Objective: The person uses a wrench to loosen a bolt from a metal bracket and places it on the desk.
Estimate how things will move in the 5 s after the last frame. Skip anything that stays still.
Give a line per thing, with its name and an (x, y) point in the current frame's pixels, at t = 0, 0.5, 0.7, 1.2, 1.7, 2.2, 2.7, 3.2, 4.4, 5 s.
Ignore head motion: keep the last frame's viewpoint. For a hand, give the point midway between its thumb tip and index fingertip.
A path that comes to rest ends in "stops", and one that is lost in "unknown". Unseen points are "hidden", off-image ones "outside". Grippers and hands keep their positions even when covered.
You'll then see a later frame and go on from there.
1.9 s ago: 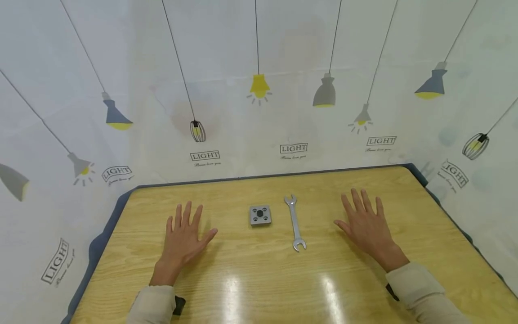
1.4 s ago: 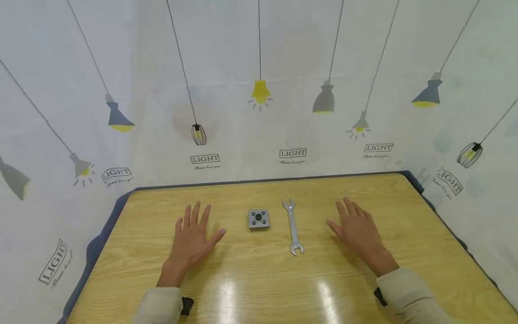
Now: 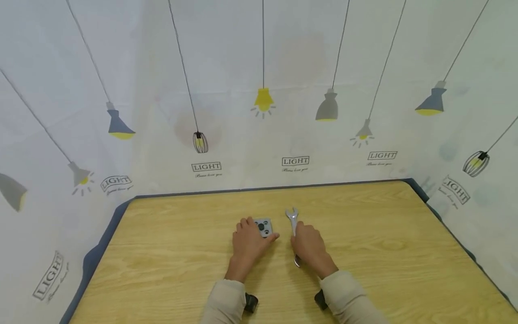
square gray metal bracket: (262, 228) (262, 228) (259, 228) (255, 217) (249, 208) (251, 204) (253, 202) (254, 202) (257, 204) (260, 209)
silver open-end wrench: (295, 236) (296, 236) (298, 234) (295, 227) (297, 213) (291, 217) (286, 220) (285, 223) (291, 220) (295, 216)
black hex bolt: (261, 227) (261, 227) (258, 228) (255, 216) (249, 206) (252, 203) (254, 202) (255, 200) (258, 204) (262, 208)
left hand: (265, 224) (264, 224) (259, 225) (256, 214) (253, 203) (254, 200) (255, 199) (254, 198) (258, 200) (264, 205)
right hand: (294, 233) (294, 234) (296, 235) (291, 225) (291, 206) (282, 212) (273, 216) (271, 216) (277, 214) (283, 212)

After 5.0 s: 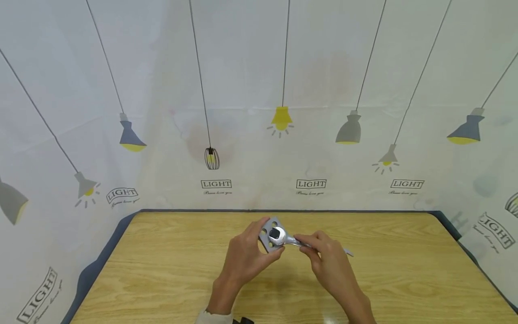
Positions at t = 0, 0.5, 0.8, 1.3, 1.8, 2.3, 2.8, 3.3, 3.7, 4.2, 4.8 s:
silver open-end wrench: (311, 246) (307, 248) (301, 255) (296, 258) (304, 258) (310, 253) (315, 252) (318, 251) (312, 254) (295, 267) (299, 266)
left hand: (276, 230) (272, 225) (268, 223) (270, 223) (270, 226) (274, 227) (279, 231) (281, 234) (276, 226) stops
right hand: (297, 240) (295, 239) (288, 243) (283, 246) (288, 246) (294, 243) (296, 243) (300, 244) (295, 243) (281, 252) (284, 248)

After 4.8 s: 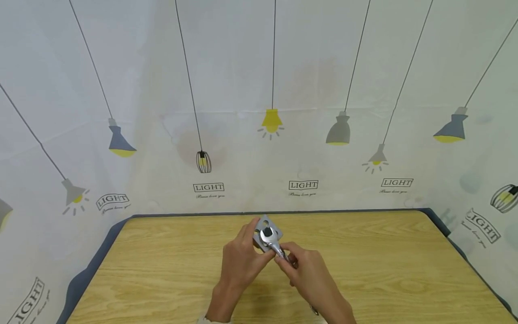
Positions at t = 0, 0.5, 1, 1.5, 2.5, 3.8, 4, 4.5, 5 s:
square gray metal bracket: (267, 233) (267, 235) (270, 237) (271, 240) (261, 234) (272, 241) (273, 242) (274, 244) (276, 245)
silver open-end wrench: (291, 267) (299, 262) (305, 260) (308, 258) (321, 268) hidden hidden (329, 267) (329, 267)
black hex bolt: (267, 232) (268, 233) (271, 236) (272, 239) (261, 232) (272, 240) (275, 240) (277, 243) (278, 245)
left hand: (268, 229) (268, 230) (272, 233) (274, 235) (264, 229) (275, 236) (276, 237) (278, 239) (279, 241)
right hand: (276, 250) (281, 249) (285, 249) (288, 247) (314, 254) (288, 237) (284, 239) (280, 241) (278, 243)

